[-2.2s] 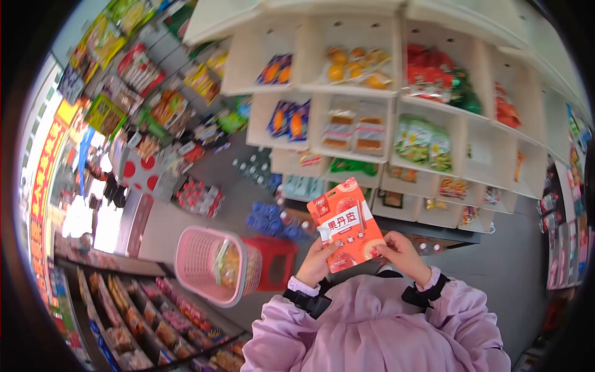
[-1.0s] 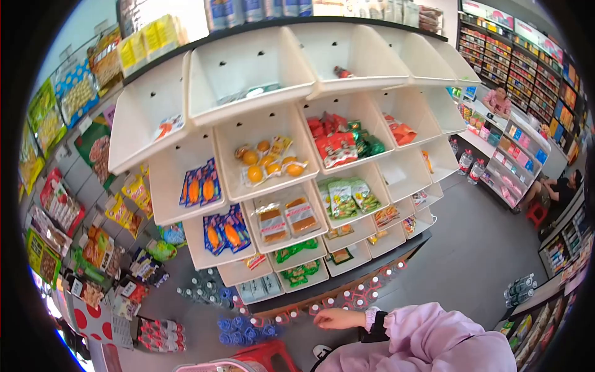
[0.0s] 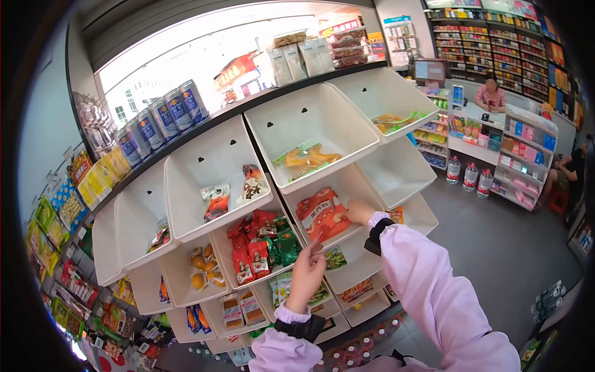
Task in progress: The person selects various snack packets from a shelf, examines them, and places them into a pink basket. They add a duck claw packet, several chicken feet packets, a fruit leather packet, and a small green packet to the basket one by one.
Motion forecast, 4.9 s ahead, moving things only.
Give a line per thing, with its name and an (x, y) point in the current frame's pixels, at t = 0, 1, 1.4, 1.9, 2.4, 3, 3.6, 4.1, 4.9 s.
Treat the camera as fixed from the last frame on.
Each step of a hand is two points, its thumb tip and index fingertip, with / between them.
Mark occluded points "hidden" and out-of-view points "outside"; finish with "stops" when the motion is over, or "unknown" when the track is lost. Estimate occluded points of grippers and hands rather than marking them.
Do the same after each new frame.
orange-red fruit leather packet: (323, 214) (333, 281) (272, 361) outside outside outside stops
left hand: (322, 259)/(317, 244) (327, 304)/(326, 292) outside/(268, 367) outside outside outside (227, 358)/(227, 349) (272, 273)/(268, 257) (276, 265)/(274, 253)
right hand: (340, 214)/(348, 212) (372, 288)/(373, 292) (300, 371)/(298, 368) outside outside outside (255, 317)/(253, 307) (291, 254)/(290, 246) (286, 258)/(277, 243)

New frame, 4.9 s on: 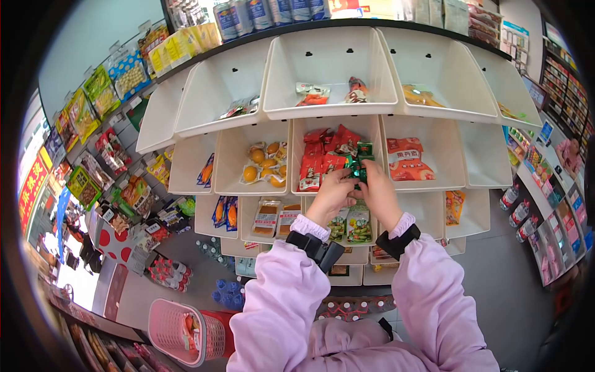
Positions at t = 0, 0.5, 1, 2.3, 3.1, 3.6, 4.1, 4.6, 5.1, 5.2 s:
small green snack packet: (354, 170) (329, 219) (241, 303) (198, 326) stops
small green snack packet: hidden hidden hidden (321, 182) (350, 171) (257, 262) (190, 323) (194, 346) hidden hidden
left hand: (356, 184)/(355, 172) (316, 237)/(319, 225) (229, 309)/(232, 305) (187, 319)/(187, 317) (251, 263)/(255, 255) (251, 275)/(255, 266) (196, 329)/(199, 326) (200, 351)/(198, 348) (199, 329)/(197, 326) (196, 323)/(193, 319)
right hand: (366, 182)/(366, 163) (330, 236)/(331, 216) (240, 308)/(237, 299) (234, 290)/(236, 282) (353, 174)/(360, 158) (270, 268)/(271, 257) (201, 328)/(199, 322) (205, 340)/(204, 336) (231, 293)/(232, 286) (240, 267)/(243, 258)

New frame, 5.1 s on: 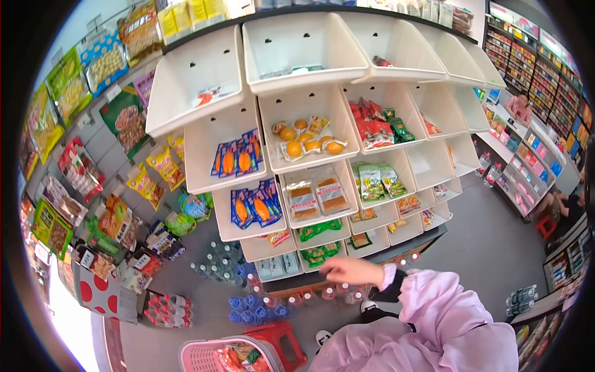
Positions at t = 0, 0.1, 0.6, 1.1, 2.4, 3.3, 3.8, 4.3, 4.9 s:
small red snack packet: (377, 136) (377, 136) (373, 134) (374, 133) outside hidden hidden outside outside
small red snack packet: hidden hidden hidden hidden hidden (391, 126) (385, 125) (340, 241) (252, 358)
left hand: (258, 358)/(251, 356) (254, 353)/(245, 350) (307, 281)/(301, 272) (355, 257)/(350, 248) outside (255, 317)/(253, 311) (325, 259)/(324, 252) (337, 260)/(335, 254) (254, 360)/(255, 354)
right hand: (328, 281)/(323, 273) (347, 237)/(343, 228) (383, 138)/(389, 138) (383, 135)/(385, 135) (274, 359)/(268, 354) (381, 155)/(382, 141) (385, 135)/(393, 121) (350, 254)/(340, 228) (279, 351)/(260, 338)

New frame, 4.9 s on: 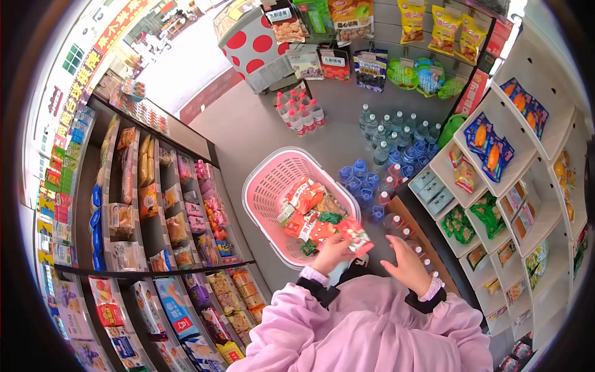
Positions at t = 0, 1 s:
left hand: (350, 238)/(355, 234) (295, 216)/(302, 215)
right hand: (385, 263)/(392, 237) (400, 258)/(403, 242)

